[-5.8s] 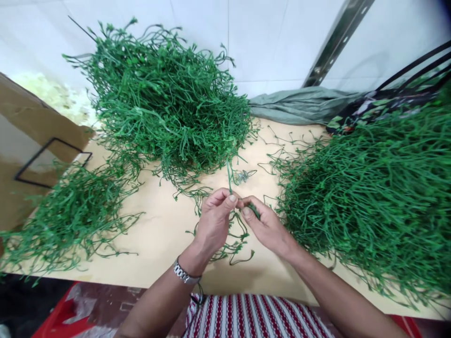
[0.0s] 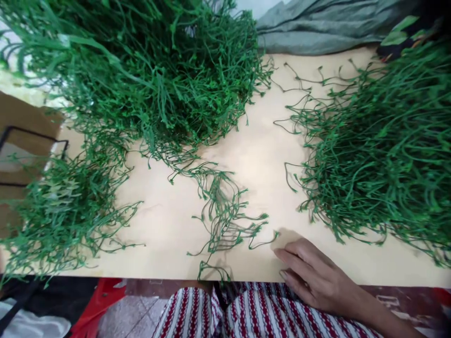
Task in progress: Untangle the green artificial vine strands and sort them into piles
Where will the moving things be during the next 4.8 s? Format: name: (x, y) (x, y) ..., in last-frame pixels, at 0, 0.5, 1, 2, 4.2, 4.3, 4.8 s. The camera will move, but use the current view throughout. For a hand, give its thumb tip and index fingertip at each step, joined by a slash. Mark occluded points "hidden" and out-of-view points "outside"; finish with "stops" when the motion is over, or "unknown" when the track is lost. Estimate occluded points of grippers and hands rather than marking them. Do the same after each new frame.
small tangle of green vine strands: (224, 214) (224, 214) (224, 214) (224, 214) (224, 214) (224, 214) (243, 213)
right hand: (287, 269)/(274, 256) (290, 266)/(276, 254) (263, 239)/(257, 240) (281, 221)/(273, 217) unknown

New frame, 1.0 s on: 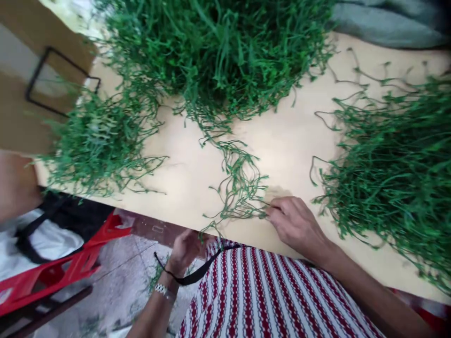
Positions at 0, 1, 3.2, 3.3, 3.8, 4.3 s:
small tangle of green vine strands: (241, 186) (241, 186) (241, 186) (241, 186) (266, 186) (263, 180)
left hand: (192, 229)/(204, 237) (146, 234)/(151, 231) (243, 131)/(245, 128) (264, 128)/(266, 118) (273, 165)/(270, 172) (256, 166)/(261, 176)
right hand: (271, 215)/(264, 216) (293, 205)/(286, 199) unknown

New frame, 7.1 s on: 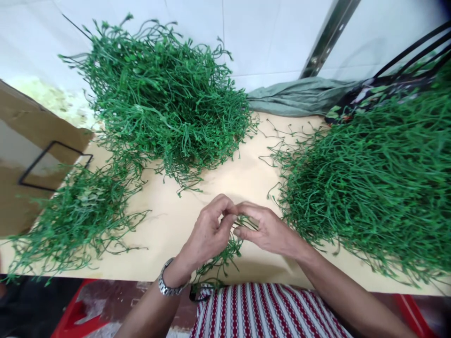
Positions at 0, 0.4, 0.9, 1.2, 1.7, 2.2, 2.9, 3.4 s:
bundle of green vine strands: (246, 223) (249, 217) (246, 226) (271, 262) (252, 209) (251, 216) (257, 255) (280, 215)
left hand: (233, 215)/(237, 222) (236, 218)/(242, 221) (232, 228)/(238, 241) (220, 266)/(228, 288) (246, 204)/(246, 205) (242, 214)/(244, 210) (233, 246)/(235, 259) (236, 215)/(233, 224)
right hand: (235, 230)/(230, 220) (246, 217)/(241, 212) (252, 228)/(251, 238) (295, 259)/(292, 277) (236, 217)/(234, 205) (242, 218)/(243, 224) (271, 250)/(262, 259) (273, 216)/(268, 222)

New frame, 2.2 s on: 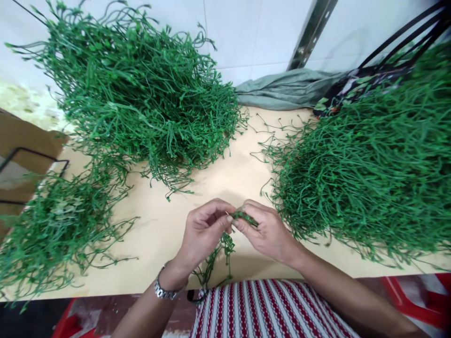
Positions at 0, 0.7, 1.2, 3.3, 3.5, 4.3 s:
small tangle of green vine strands: (220, 252) (220, 252) (220, 252) (216, 232) (212, 238) (221, 235)
bundle of green vine strands: (245, 218) (253, 259) (273, 216) hidden hidden hidden
left hand: (234, 217)/(236, 213) (227, 252)/(229, 267) (228, 219)/(225, 229) (217, 174)/(212, 175) (220, 179)/(217, 182) (220, 215)/(220, 222)
right hand: (235, 221)/(236, 226) (266, 252)/(257, 262) (266, 218)/(262, 224) unknown

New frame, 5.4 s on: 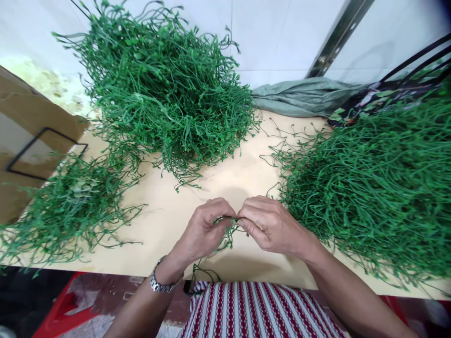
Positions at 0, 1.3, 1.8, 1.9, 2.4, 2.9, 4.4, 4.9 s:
small tangle of green vine strands: (227, 235) (228, 235) (226, 241) (227, 242) (229, 261) (212, 266) (234, 229) (242, 254)
bundle of green vine strands: hidden (246, 213) (251, 219) (251, 220) (259, 247) (369, 271) (249, 221) (255, 246)
left hand: (232, 218)/(238, 225) (234, 213)/(234, 216) (235, 221)/(235, 222) (234, 222)/(235, 226) (224, 241)/(232, 259) (219, 239)/(225, 260) (236, 225)/(235, 229) (233, 242)/(233, 256)
right hand: (243, 220)/(243, 227) (234, 215)/(230, 214) (236, 221)/(236, 226) (236, 223)/(237, 229) (248, 247)/(260, 263) (303, 267)/(303, 288) (243, 225)/(238, 223) (257, 247)/(257, 254)

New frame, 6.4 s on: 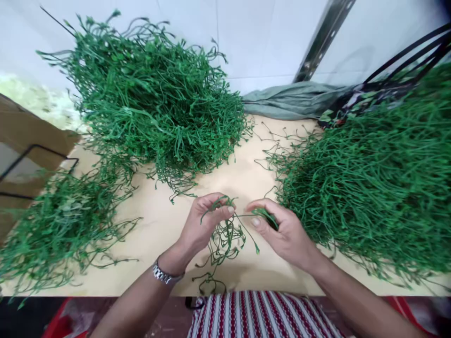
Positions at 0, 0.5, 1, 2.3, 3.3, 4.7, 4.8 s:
small tangle of green vine strands: (225, 237) (231, 240) (236, 244) (224, 231) (234, 231) (244, 236) (245, 236)
bundle of green vine strands: (266, 217) (252, 219) (251, 223) (243, 223) (251, 247) (250, 236) (251, 235)
left hand: (238, 210)/(232, 209) (240, 213)/(240, 210) (236, 208)/(234, 212) (233, 209)/(235, 215) (226, 239)/(230, 221) (229, 237)/(234, 241) (228, 236)/(234, 239)
right hand: (250, 221)/(245, 213) (236, 220)/(233, 216) (236, 224)/(235, 230) (241, 224)/(236, 219) (253, 239)/(240, 239) (236, 241)/(234, 235) (241, 236)/(235, 235)

